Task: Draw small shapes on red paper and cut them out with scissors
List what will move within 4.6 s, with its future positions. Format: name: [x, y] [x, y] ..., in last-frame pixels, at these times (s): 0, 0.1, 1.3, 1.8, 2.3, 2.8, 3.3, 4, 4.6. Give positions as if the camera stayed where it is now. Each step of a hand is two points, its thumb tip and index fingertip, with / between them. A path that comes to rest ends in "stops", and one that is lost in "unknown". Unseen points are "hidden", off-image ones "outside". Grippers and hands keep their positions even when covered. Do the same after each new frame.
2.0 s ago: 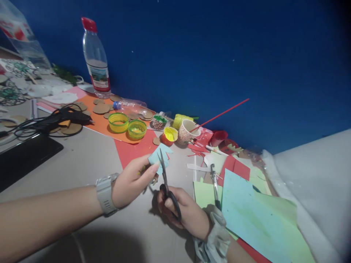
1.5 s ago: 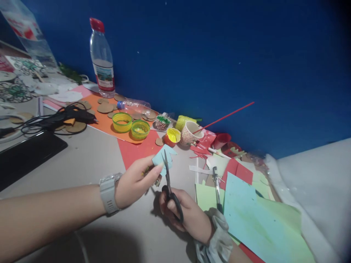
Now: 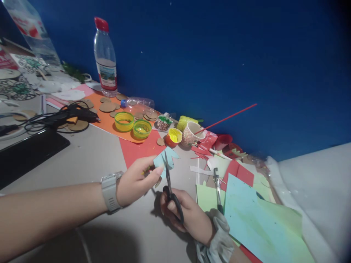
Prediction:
black-handled scissors: [170, 189] [170, 189] [170, 189] [169, 189] [187, 178] [195, 177] [191, 177] [195, 174] [213, 176]
small light blue paper piece: [166, 159] [166, 159] [165, 159] [165, 160] [166, 158] [173, 172] [170, 175] [171, 176] [184, 175]
left hand: [164, 165]/[162, 175] [164, 165]/[163, 175] [163, 166]/[161, 177] [160, 160]/[159, 174] [163, 159]/[161, 171] [174, 175]/[169, 187] [172, 166]/[162, 179] [173, 168]/[165, 180] [178, 197]/[176, 196]
right hand: [167, 201]/[166, 210] [166, 201]/[165, 210] [166, 200]/[167, 210] [167, 203]/[165, 211] [175, 181]/[168, 184] [176, 177]/[177, 182] [174, 178]/[174, 183] [179, 174]/[176, 181] [190, 172]/[189, 178]

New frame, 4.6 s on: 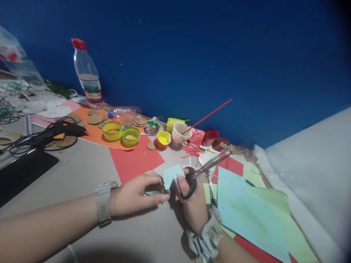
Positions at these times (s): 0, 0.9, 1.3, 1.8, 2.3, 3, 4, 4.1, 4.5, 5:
black-handled scissors: [199, 172] [196, 172] [197, 172] [167, 178] [164, 186] stops
small light blue paper piece: [173, 175] [170, 174] [171, 173] [153, 146] [167, 160] [170, 168] stops
left hand: [168, 197]/[167, 197] [162, 180]/[160, 187] [162, 176]/[160, 184] [145, 158]/[148, 164] [155, 168]/[156, 177] [159, 172]/[156, 184] stops
right hand: [177, 171]/[178, 177] [175, 173]/[177, 176] [176, 172]/[178, 178] [165, 185]/[154, 191] [159, 195]/[152, 194] [163, 194]/[151, 202] [162, 196]/[163, 209] [162, 195]/[164, 208] [163, 196]/[163, 208] [165, 198]/[163, 207]

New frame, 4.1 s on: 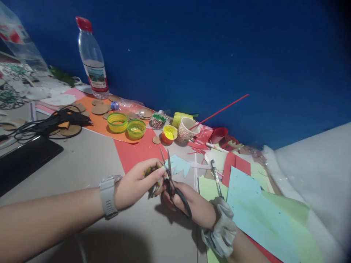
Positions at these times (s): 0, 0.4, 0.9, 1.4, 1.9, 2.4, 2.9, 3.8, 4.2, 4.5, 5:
small light blue paper piece: [178, 165] [177, 165] [176, 163] [175, 161] [175, 161] [174, 161] [175, 160] stops
right hand: [169, 191]/[170, 203] [171, 192]/[169, 204] [173, 195]/[169, 202] [172, 193]/[170, 201] [171, 193]/[168, 201] [171, 195]/[157, 198] [173, 195]/[158, 198] [173, 194]/[160, 198] [173, 193]/[161, 199] [173, 192]/[163, 199] [174, 193]/[159, 198]

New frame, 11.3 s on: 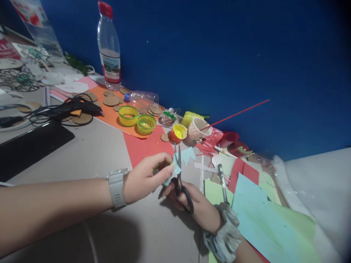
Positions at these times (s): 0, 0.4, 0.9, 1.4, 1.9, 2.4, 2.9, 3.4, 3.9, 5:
black-handled scissors: [180, 180] [179, 181] [182, 179] [218, 167] [220, 167] [217, 166] [211, 167] [206, 168] [213, 163] [203, 166]
small light blue paper piece: [183, 158] [182, 157] [173, 143] [173, 173] [173, 174] [169, 175] [165, 179] [167, 179] [174, 177] [165, 174]
left hand: [174, 165]/[171, 173] [174, 165]/[171, 173] [167, 152]/[167, 159] [180, 174]/[175, 181] [181, 179]/[177, 184] [181, 181]/[176, 187] [179, 173]/[176, 179] [182, 176]/[176, 186] [182, 185]/[179, 184] [176, 163]/[171, 172]
right hand: [178, 192]/[166, 197] [177, 193]/[166, 199] [182, 192]/[165, 191] [196, 167]/[197, 173] [197, 166]/[198, 172] [196, 164]/[191, 165] unknown

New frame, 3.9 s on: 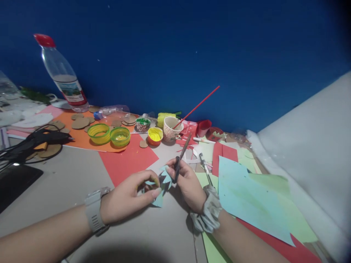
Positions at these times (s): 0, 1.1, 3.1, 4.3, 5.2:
black-handled scissors: [180, 159] [174, 163] hidden [215, 161] [215, 161]
small light blue paper piece: [165, 180] [156, 179] [163, 182] stops
clear pen with black grip: [206, 170] [206, 170] [206, 170] [187, 168] [187, 168]
left hand: [160, 188]/[158, 188] [151, 168]/[150, 178] [172, 256]/[174, 200] [174, 240]/[176, 202] [175, 243]/[173, 200]
right hand: [166, 167]/[167, 164] [161, 173]/[164, 174] unknown

